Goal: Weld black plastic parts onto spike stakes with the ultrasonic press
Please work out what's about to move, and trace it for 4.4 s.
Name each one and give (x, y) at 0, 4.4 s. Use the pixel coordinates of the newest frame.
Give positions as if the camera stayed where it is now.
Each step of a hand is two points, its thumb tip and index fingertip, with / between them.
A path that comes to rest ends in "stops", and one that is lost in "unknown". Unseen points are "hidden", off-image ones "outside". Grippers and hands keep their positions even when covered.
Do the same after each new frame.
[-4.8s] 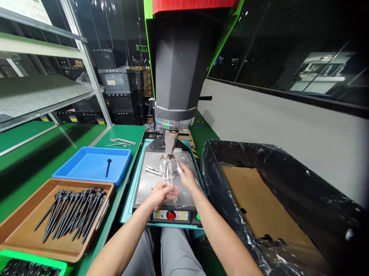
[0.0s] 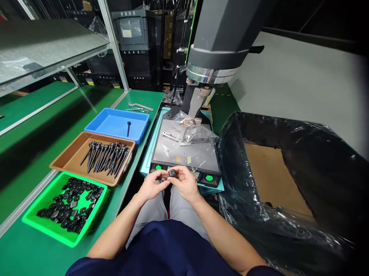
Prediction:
left hand: (170, 181)/(170, 176) (145, 187)/(147, 183)
right hand: (167, 178)/(171, 171) (188, 202)/(186, 203)

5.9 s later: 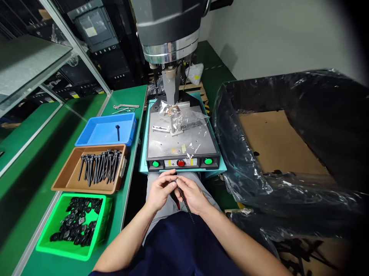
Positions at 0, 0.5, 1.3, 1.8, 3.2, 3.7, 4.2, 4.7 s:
clear plastic film sheet: (183, 123) (181, 123) (182, 124) (181, 120) (176, 126) stops
black spike stake: (184, 200) (184, 193) (176, 123) (172, 119) (173, 113) stops
left hand: (175, 183)/(174, 176) (162, 130)/(157, 126) (166, 132)/(165, 133) (167, 131)/(166, 133) (175, 136)/(174, 140) (178, 141)/(177, 145) (167, 150)/(165, 146) (154, 161)/(147, 153)
right hand: (177, 178)/(172, 179) (176, 175)/(173, 172) (174, 124)/(174, 119) (171, 111)/(172, 107) (177, 140)/(178, 127) (184, 151)/(181, 140) (193, 179)/(188, 173) (209, 159)/(220, 152)

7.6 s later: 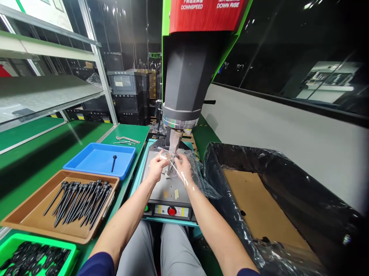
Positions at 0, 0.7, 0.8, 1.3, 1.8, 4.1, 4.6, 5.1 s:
clear plastic film sheet: (186, 167) (174, 164) stops
black spike stake: (174, 159) (165, 222) (165, 219) (159, 214) (142, 223) hidden hidden hidden
small black plastic cap: hidden (164, 212) (163, 212) (159, 212) (136, 208) hidden hidden hidden
left hand: (170, 160)/(165, 163) (153, 184)/(150, 183) (153, 189)/(151, 189) (156, 218)/(155, 208) (133, 209)/(135, 204) (86, 183)/(85, 182) (120, 181)/(121, 179) (184, 267)/(183, 248)
right hand: (176, 159)/(176, 155) (162, 220)/(162, 208) (161, 219)/(162, 206) (158, 220)/(159, 207) (145, 230)/(141, 229) unknown

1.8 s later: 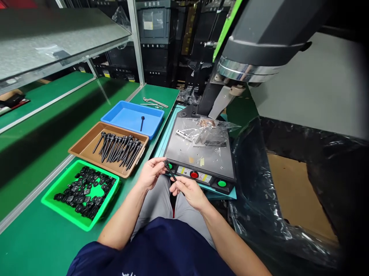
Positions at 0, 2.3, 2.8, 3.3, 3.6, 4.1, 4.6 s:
black smartphone: hidden hidden hidden hidden (154, 185) (63, 238) (44, 259)
left hand: (165, 163)/(166, 160) (121, 134)/(120, 134) (153, 138)/(152, 136) (209, 214)/(206, 201) (152, 186)/(159, 182) (32, 251)/(71, 216) outside/(57, 233)

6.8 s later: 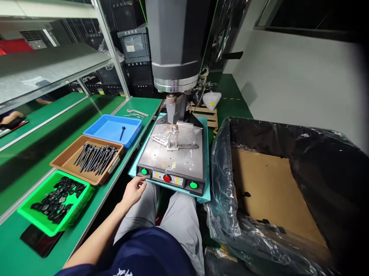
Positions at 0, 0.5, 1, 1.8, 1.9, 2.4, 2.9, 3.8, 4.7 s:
black spike stake: hidden hidden (208, 234) (139, 193) (148, 190) (158, 201) (151, 205) (139, 187) (141, 193)
small black plastic cap: hidden hidden hidden hidden hidden hidden (72, 189) (133, 185) (138, 189)
left hand: (146, 185)/(146, 180) (148, 182)/(150, 180) (163, 182)/(167, 180) (136, 197)/(141, 194) (117, 197)/(123, 192) (84, 191)/(86, 190) (73, 188)/(76, 185) (130, 188)/(136, 183) (135, 190)/(136, 187)

